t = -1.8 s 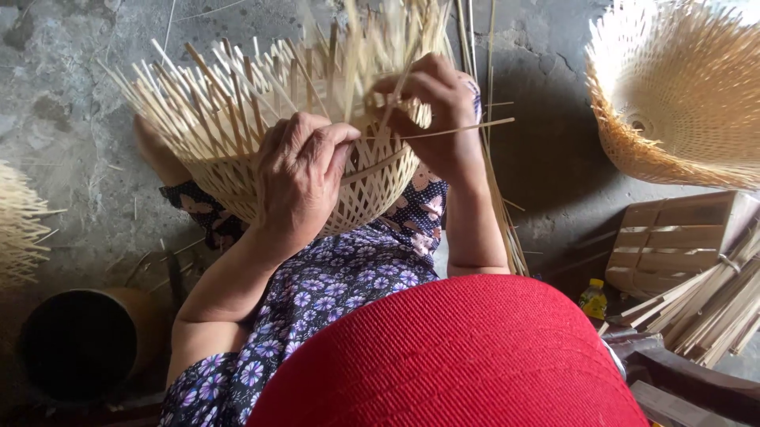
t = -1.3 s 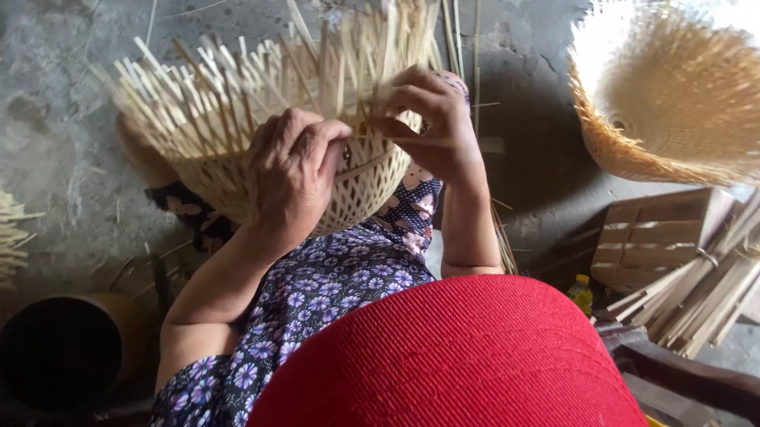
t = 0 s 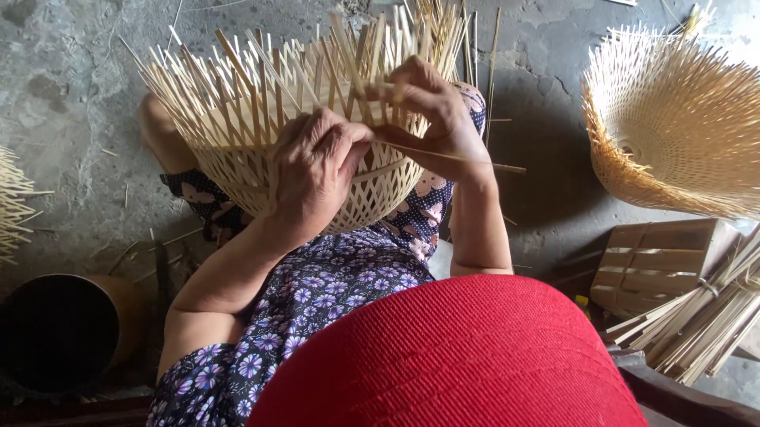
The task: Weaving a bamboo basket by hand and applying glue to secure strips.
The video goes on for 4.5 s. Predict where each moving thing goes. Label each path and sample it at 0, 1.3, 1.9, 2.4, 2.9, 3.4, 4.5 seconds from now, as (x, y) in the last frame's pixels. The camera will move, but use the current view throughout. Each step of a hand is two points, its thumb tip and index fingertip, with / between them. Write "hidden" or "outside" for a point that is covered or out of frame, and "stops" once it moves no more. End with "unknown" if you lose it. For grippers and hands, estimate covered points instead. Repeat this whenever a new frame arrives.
left hand: (370, 142)/(363, 138) (366, 136)/(361, 128) (368, 119)/(351, 128) (353, 130)/(346, 122) (373, 163)/(380, 159) (375, 161)/(367, 149) (343, 181)/(346, 174)
right hand: (368, 142)/(376, 123) (373, 148)/(379, 141) (404, 109)/(427, 111) (402, 116)/(429, 114) (406, 123)/(429, 117) (403, 120)/(422, 114) (403, 121)/(423, 115)

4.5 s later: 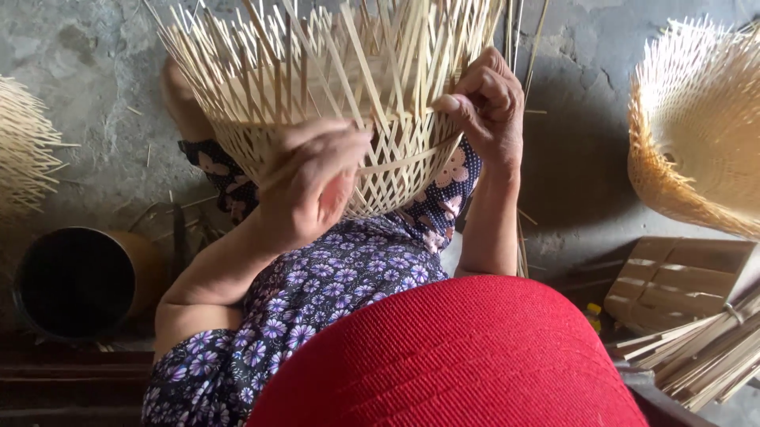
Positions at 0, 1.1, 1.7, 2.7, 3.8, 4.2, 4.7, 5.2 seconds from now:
left hand: (367, 164)/(372, 157) (322, 117)/(319, 104) (339, 101)/(326, 106) (375, 98)/(355, 94) (364, 92)/(355, 67) (378, 85)/(359, 42) (395, 87)/(376, 96) (414, 85)/(397, 82)
right hand: (436, 107)/(457, 102) (438, 98)/(458, 102) (436, 94)/(456, 102) (435, 96)/(453, 102) (436, 92)/(452, 98) (435, 91)/(453, 97) (433, 95)/(450, 96) (430, 94)/(449, 95)

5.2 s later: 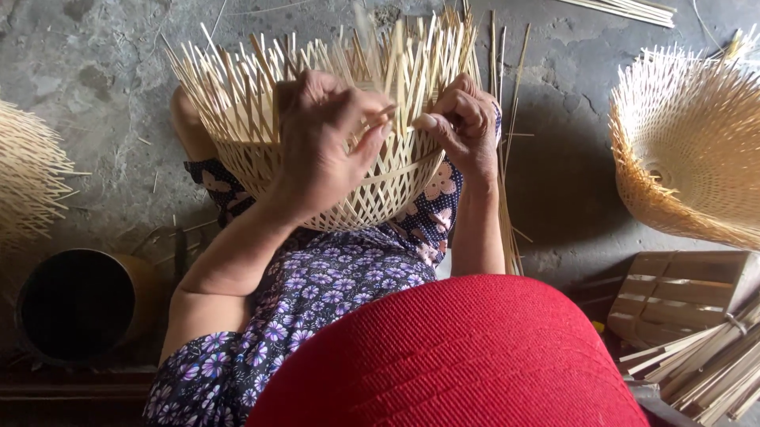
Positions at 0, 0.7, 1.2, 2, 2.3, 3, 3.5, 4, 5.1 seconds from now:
partly woven bamboo basket: (330, 128) (332, 129) (324, 127) (323, 128) (326, 127) (323, 128) (324, 136) (312, 134) (306, 136)
left hand: (400, 115)/(383, 113) (396, 112)/(383, 109) (382, 108)/(381, 73) (396, 112)/(398, 96) (369, 126)/(368, 110) (361, 144)/(364, 144) (220, 139)/(207, 126) (167, 162)/(174, 114) (350, 160)/(342, 140)
right hand: (416, 123)/(434, 123) (416, 125)/(434, 123) (408, 125)/(425, 121) (413, 125)/(428, 122) (418, 123)/(438, 124) (417, 127)/(439, 127) (433, 136)/(447, 132) (456, 130)/(452, 98) (408, 127)/(414, 109)

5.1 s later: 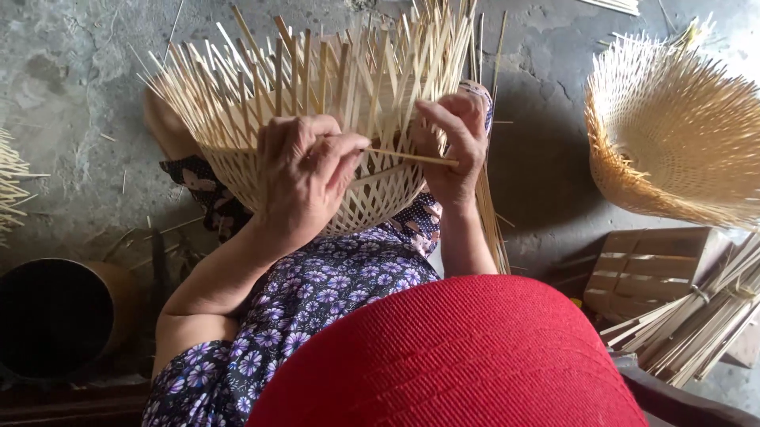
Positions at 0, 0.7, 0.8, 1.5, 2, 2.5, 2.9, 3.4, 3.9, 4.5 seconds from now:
left hand: (363, 154)/(359, 134) (365, 153)/(360, 141) (364, 153)/(356, 143) (364, 155)/(357, 146) (364, 155)/(353, 155) (360, 152)/(348, 149) (357, 151)/(345, 151) (356, 154)/(348, 148) (363, 156)/(347, 157) (354, 154)/(347, 142)
right hand: (423, 120)/(430, 100) (395, 128)/(407, 124) (391, 125)/(396, 105) (387, 139)/(400, 134) (378, 136)/(390, 111) (368, 125)/(391, 114) (362, 146)/(372, 133) (356, 134)/(359, 107) (357, 149)/(366, 123) (390, 168)/(453, 136)

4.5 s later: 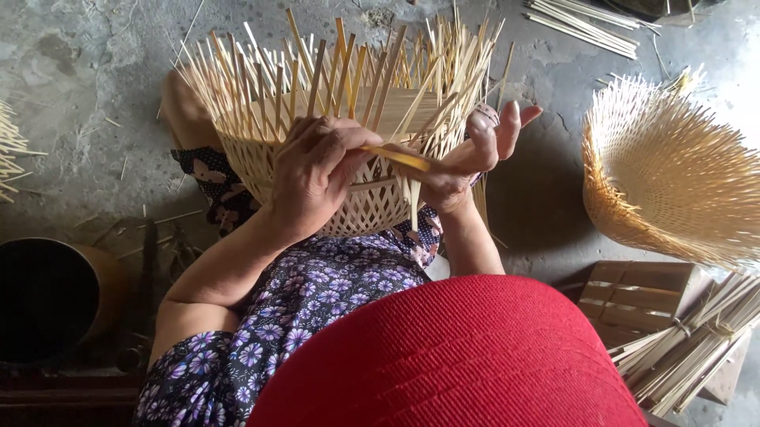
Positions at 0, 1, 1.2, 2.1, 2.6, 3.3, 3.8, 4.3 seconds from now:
left hand: (374, 153)/(370, 140) (369, 120)/(356, 124) (382, 113)/(366, 108) (355, 170)/(346, 165) (351, 98)/(349, 58) (373, 113)/(363, 115) (391, 118)/(377, 117) (400, 110)/(392, 114)
right hand: (406, 170)/(473, 142) (428, 121)/(449, 129) stops

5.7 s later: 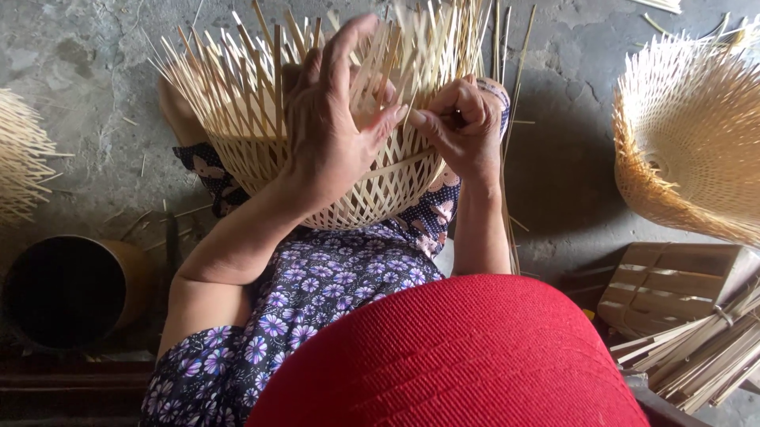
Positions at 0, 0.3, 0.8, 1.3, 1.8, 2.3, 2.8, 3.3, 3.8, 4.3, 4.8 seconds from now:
partly woven bamboo basket: (325, 123) (325, 125) (343, 131) (331, 131) (346, 117) (336, 124) (338, 125) (333, 126) (338, 132) (343, 140) (342, 148)
left hand: (404, 102)/(361, 29) (398, 109)/(390, 96) (287, 140)/(259, 114) (199, 156)/(224, 114) (208, 134)/(199, 118) (359, 153)/(366, 144) (365, 154)/(366, 152) (365, 152)/(367, 151) (327, 192)/(267, 144) (267, 195)/(182, 133) (265, 219)/(179, 116)
right hand: (414, 119)/(440, 124) (410, 115)/(439, 123) (425, 119)/(447, 109) (499, 113)/(489, 79) (465, 118)/(488, 82) (422, 185)/(416, 182) (389, 209)/(410, 177) (443, 166)/(445, 162) (452, 146)/(473, 112) (459, 154)/(513, 69) (463, 168)/(516, 67)

